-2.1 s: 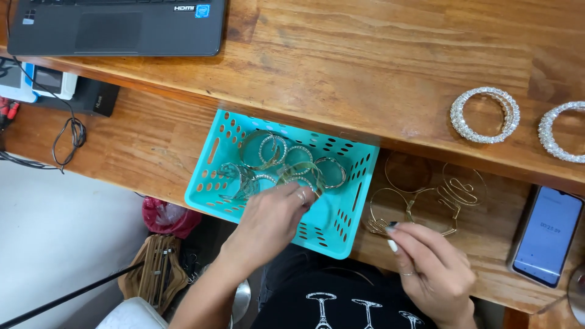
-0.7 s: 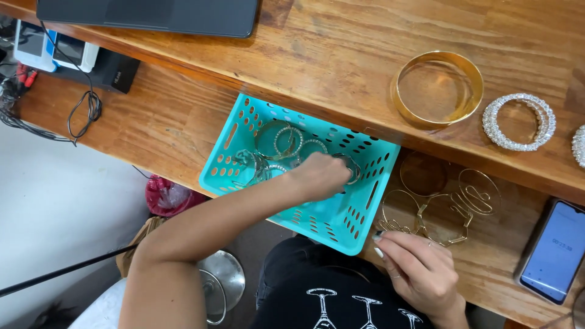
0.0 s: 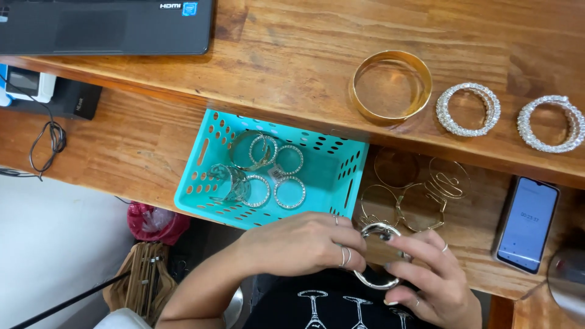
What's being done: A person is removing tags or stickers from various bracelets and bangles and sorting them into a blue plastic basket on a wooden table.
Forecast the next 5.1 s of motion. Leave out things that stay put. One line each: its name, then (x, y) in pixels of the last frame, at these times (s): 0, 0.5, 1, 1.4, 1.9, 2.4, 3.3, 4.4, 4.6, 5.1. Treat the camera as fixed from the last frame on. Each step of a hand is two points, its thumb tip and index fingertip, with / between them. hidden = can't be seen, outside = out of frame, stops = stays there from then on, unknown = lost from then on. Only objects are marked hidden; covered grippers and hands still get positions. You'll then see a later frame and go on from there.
small rhinestone bracelet: (289, 160) (289, 160) (289, 160) (295, 159) (343, 189) (361, 224) (462, 205) stops
small rhinestone bracelet: (290, 192) (290, 192) (290, 192) (295, 192) (343, 194) (356, 197) (357, 214) (450, 246) (444, 236) (447, 235)
gold leaf cuff bracelet: (249, 151) (249, 151) (249, 151) (249, 151) (249, 151) (249, 151) (249, 151) (252, 142) (252, 140) (268, 153)
left hand: (354, 265)/(365, 263) (300, 219)/(306, 192) (273, 168)/(281, 174) (302, 180)/(298, 186) (327, 190)/(335, 177) (346, 208)/(345, 194) (342, 225)/(343, 227) (250, 155)/(252, 159) (278, 154)/(275, 126) (275, 162)/(284, 151)

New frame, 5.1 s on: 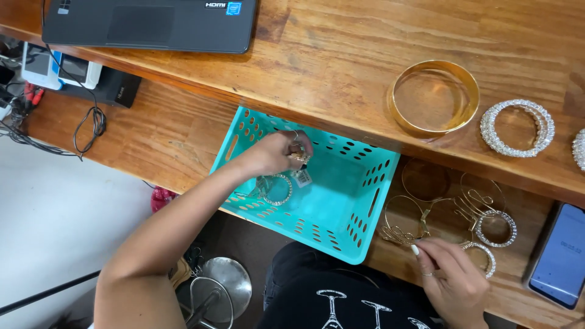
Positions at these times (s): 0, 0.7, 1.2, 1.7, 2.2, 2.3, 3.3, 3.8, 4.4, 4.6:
coiled rhinestone bracelet: (297, 152) (388, 208) (546, 213) (553, 140) stops
gold leaf cuff bracelet: (295, 155) (354, 203) (357, 213) (373, 237) (401, 249) (407, 276) (410, 179) stops
coiled rhinestone bracelet: (276, 189) (276, 189) (276, 189) (276, 189) (276, 189) (276, 189) (286, 187) (372, 206) outside outside
wide silver openwork cuff: (250, 187) (250, 187) (250, 187) (250, 187) (250, 187) (250, 187) (250, 187) (250, 187) (250, 187) (263, 182)
coiled rhinestone bracelet: (517, 128) (517, 128) (517, 128) (510, 95) stops
left hand: (301, 165)/(311, 154) (365, 208)/(354, 179) (368, 234)/(363, 190) (382, 256)/(382, 217) (395, 271)/(401, 231) (404, 289)/(416, 253) (294, 177)/(292, 180) (351, 198)/(357, 191) (328, 199)/(316, 162) (266, 185)/(268, 155)
right hand: (418, 249)/(415, 243) (382, 236)/(380, 228) (530, 242)/(539, 224) (548, 160)/(573, 146) (482, 276)/(483, 232) (431, 294)/(430, 265) (420, 224)/(421, 211) (432, 268)/(438, 244) outside outside

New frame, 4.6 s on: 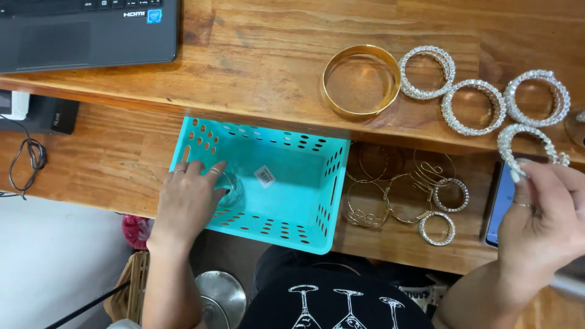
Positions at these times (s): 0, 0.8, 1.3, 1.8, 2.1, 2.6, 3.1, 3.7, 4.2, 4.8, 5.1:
coiled rhinestone bracelet: (530, 154) (524, 123) stops
wide silver openwork cuff: (222, 187) (270, 175) (383, 235) (440, 220) (441, 228) (372, 213) (296, 168) (308, 166) stops
gold wire swirl cuff: (367, 205) (367, 205) (367, 205) (367, 205) (367, 205) (367, 205) (366, 203) (392, 209) (413, 200) (390, 252) (354, 243)
left hand: (228, 189)/(224, 158) (246, 181)/(249, 163) (369, 246)/(380, 228) (371, 220)/(385, 199) (402, 263)/(409, 245) (364, 243)/(364, 238) (295, 176)/(291, 188) (313, 193)/(316, 170) (380, 221)/(392, 174) (383, 262)/(392, 232) (358, 255)/(351, 245)
right hand: (529, 164)/(526, 162) (378, 249)/(393, 214) (394, 270)/(402, 211) (441, 249)/(475, 219) (442, 248)/(466, 212) (426, 237)/(407, 232) (363, 223)/(366, 208) (411, 208)/(406, 200) (444, 199)/(441, 200) (413, 245)/(397, 234) (410, 221)/(402, 200)

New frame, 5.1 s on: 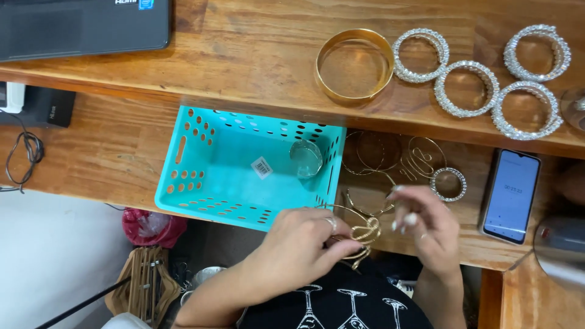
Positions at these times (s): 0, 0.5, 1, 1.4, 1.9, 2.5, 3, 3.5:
gold leaf cuff bracelet: (363, 154) (363, 154) (363, 154) (363, 154) (363, 154) (365, 160) (326, 214) (226, 171)
gold wire swirl cuff: (352, 233) (296, 203) (291, 196) (277, 186) stops
angular gold open cuff: (369, 195) (376, 194) (416, 209) (370, 197) (327, 192) (269, 154) (263, 160) (263, 160)
left hand: (356, 245)/(349, 235) (297, 207)/(289, 210) (281, 202)/(279, 201) (347, 257)/(333, 209) (317, 236)/(324, 222) (252, 175)/(263, 176) (339, 262)/(336, 227) (213, 195)/(213, 199)
right hand: (408, 212)/(401, 192) (399, 188)/(402, 188) (433, 201)/(433, 198) (393, 205)/(391, 210) (380, 198)/(361, 199) (369, 177)/(367, 173) (347, 248)/(348, 238) (374, 178)/(379, 159)

